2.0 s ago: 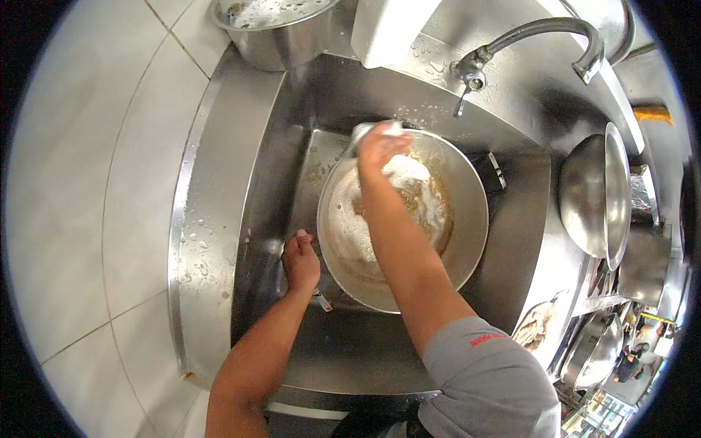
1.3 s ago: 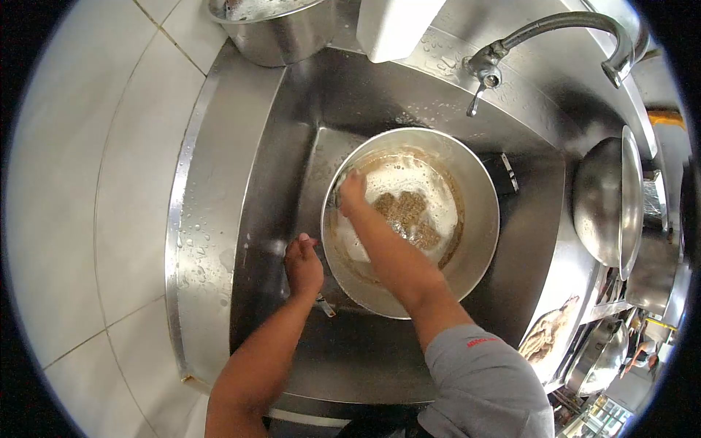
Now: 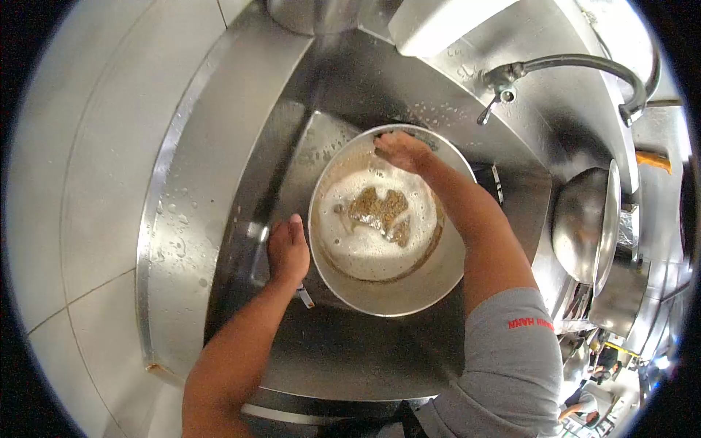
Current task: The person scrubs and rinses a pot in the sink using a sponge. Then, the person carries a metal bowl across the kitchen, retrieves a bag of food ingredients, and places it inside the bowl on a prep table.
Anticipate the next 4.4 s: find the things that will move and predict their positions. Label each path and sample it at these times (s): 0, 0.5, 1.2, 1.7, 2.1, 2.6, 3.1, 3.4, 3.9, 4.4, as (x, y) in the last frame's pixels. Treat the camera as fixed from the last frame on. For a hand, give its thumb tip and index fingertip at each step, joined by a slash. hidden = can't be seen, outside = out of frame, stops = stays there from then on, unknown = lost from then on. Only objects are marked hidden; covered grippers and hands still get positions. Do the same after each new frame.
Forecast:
large steel pot: (392, 220) (402, 220) (407, 220) (410, 235) (407, 234) (405, 231) (413, 236) (476, 269) stops
gray and green sponge: (383, 140) (357, 155) (310, 183) (347, 147) (439, 166) (399, 172) (395, 207) (404, 220) (422, 160) (413, 138)
left hand: (296, 219)/(298, 230) (291, 216)/(296, 227) (291, 218)/(293, 232) (316, 259)/(303, 262) (314, 255)/(303, 261) (319, 253)/(307, 260) (317, 243)/(304, 246) (390, 234)/(376, 218) (460, 184)/(427, 151) (449, 139)/(450, 140)
right hand: (389, 156)/(382, 145) (316, 207)/(327, 198) (314, 171)/(333, 157) (356, 138)/(367, 129) (438, 182)/(437, 173) (393, 172)/(405, 169) (411, 197)/(400, 188) (441, 212)/(428, 187) (524, 128)/(509, 109) (451, 175)/(459, 146)

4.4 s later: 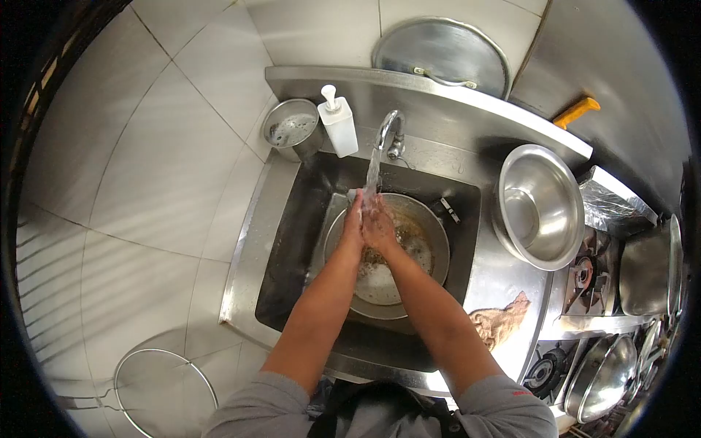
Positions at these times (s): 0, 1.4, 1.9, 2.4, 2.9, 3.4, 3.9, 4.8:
large steel pot: (387, 256) (387, 256) (385, 255) (383, 261) (388, 222) (395, 220) (395, 220) (375, 215)
gray and green sponge: (354, 197) (293, 128) stops
left hand: (360, 193)/(368, 192) (342, 197)/(340, 188) (376, 322)/(374, 321) (380, 228)/(373, 230) (372, 211)/(362, 195) (378, 207)/(368, 183) (371, 200)/(350, 182) (389, 235)/(371, 212)
right hand: (362, 209)/(371, 194) (369, 190)/(358, 192) (380, 290)/(384, 289) (396, 272)/(407, 247) (372, 221)/(380, 196) (384, 212)/(394, 190) (410, 216)/(432, 212) (376, 197)/(387, 177)

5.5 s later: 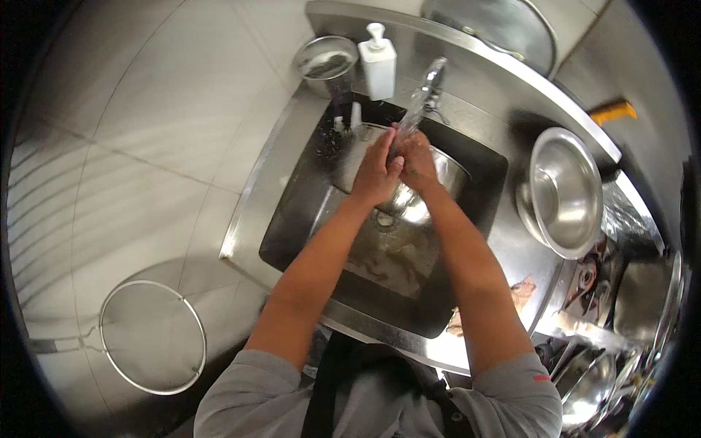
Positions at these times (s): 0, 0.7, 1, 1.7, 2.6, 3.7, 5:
large steel pot: (403, 177) (387, 192) (394, 204) (406, 183) (397, 190) (378, 208) (400, 231)
left hand: (397, 159)/(385, 130) (396, 179)/(380, 151) (404, 186)/(395, 159) (403, 157)/(392, 131) (433, 176)/(417, 165) (334, 182)/(331, 190) (403, 162)/(400, 167)
right hand: (395, 156)/(394, 134) (435, 194)/(438, 203) (398, 179)/(404, 179) (458, 189)/(455, 187) (434, 212)/(446, 195) (409, 132)/(398, 129) (399, 201)/(413, 175)

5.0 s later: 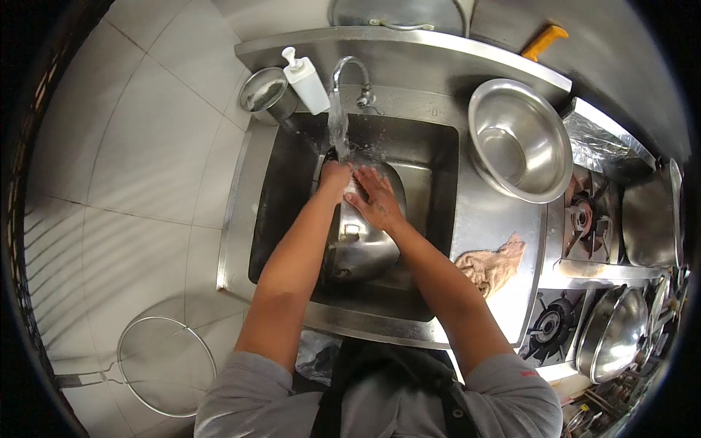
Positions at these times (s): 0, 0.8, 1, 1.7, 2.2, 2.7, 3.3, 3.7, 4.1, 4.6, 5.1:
large steel pot: (364, 224) (370, 209) (366, 207) (372, 218) (356, 211) (347, 221) (346, 196) (329, 197) (329, 201) (347, 214) (342, 221)
left hand: (351, 162)/(351, 167) (328, 160)/(333, 162) (357, 197)/(354, 191) (334, 209)/(336, 201) (331, 141)/(335, 154) (298, 252)/(292, 259) (272, 202)/(273, 218) (275, 203)/(276, 219) (272, 205)/(273, 219) (272, 213)/(275, 224) (250, 223)/(256, 229)
right hand: (349, 196)/(359, 170) (358, 215)/(362, 189) (372, 205)/(378, 187) (360, 197)/(368, 159) (389, 184)/(406, 159) (406, 204)/(410, 190) (388, 204)/(402, 196) (354, 236)/(362, 221) (355, 253)/(353, 246) (399, 198)/(411, 185) (425, 173)/(431, 178)

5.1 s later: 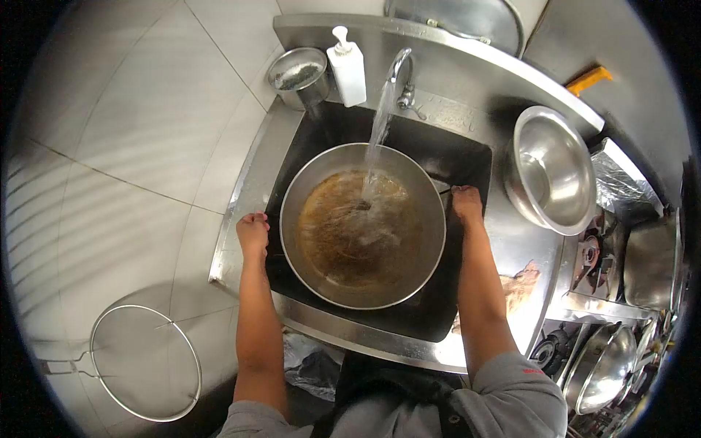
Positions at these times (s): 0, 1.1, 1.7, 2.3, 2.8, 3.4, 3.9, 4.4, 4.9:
large steel pot: (363, 226) (394, 211) (395, 227) (383, 238) (350, 238) (357, 220) (375, 223) (390, 264) (463, 320)
left hand: (260, 212)/(265, 220) (342, 206)/(352, 204) (299, 225)/(299, 229) (264, 185)/(265, 185) (245, 114)/(240, 112) (403, 328)/(396, 333) outside (166, 435)/(203, 435) (203, 389)/(264, 373)
right hand: (453, 188)/(456, 194) (379, 415)/(354, 400) (489, 172)/(483, 181) (513, 209)/(506, 208) (471, 248)/(465, 246) (395, 268)/(393, 266) (389, 239)/(378, 234) (453, 254)/(437, 249) (560, 223)/(548, 227)

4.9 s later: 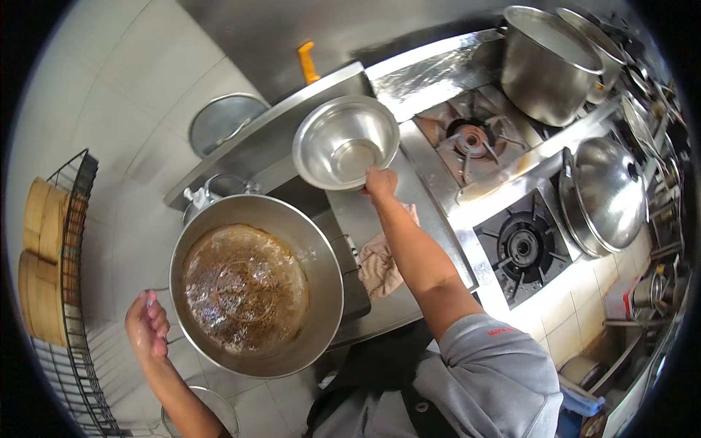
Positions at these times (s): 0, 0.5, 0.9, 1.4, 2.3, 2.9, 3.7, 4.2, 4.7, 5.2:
large steel pot: (256, 286) (267, 288) (270, 273) (269, 234) (328, 192) (322, 185) (317, 174) stops
chrome gooseneck faucet: (227, 177) (227, 177) hidden hidden (218, 179) (231, 156) stops
wide steel mixing bowl: (345, 142) (441, 134) (480, 105) stops
beige dish cloth: (379, 263) (379, 263) (379, 263) (379, 263) (379, 263) (379, 263) (379, 263) (338, 274) (296, 283) (295, 288)
left hand: (139, 292)/(150, 295) (131, 282)/(142, 290) (116, 254)/(141, 255) (94, 211)/(123, 209) (201, 192)/(209, 196) (233, 215)/(237, 222) (278, 250)/(287, 251) (320, 267)/(338, 256) (284, 276)/(274, 267) (295, 291)/(289, 277)
right hand: (368, 167)/(367, 177) (480, 171)/(481, 175) (496, 123)/(495, 133) (399, 187)/(396, 200) (380, 108)/(382, 112) (396, 111)/(396, 116) (381, 254)/(388, 228) (331, 276)/(336, 265) (293, 285)/(283, 280) (296, 301)/(295, 299)

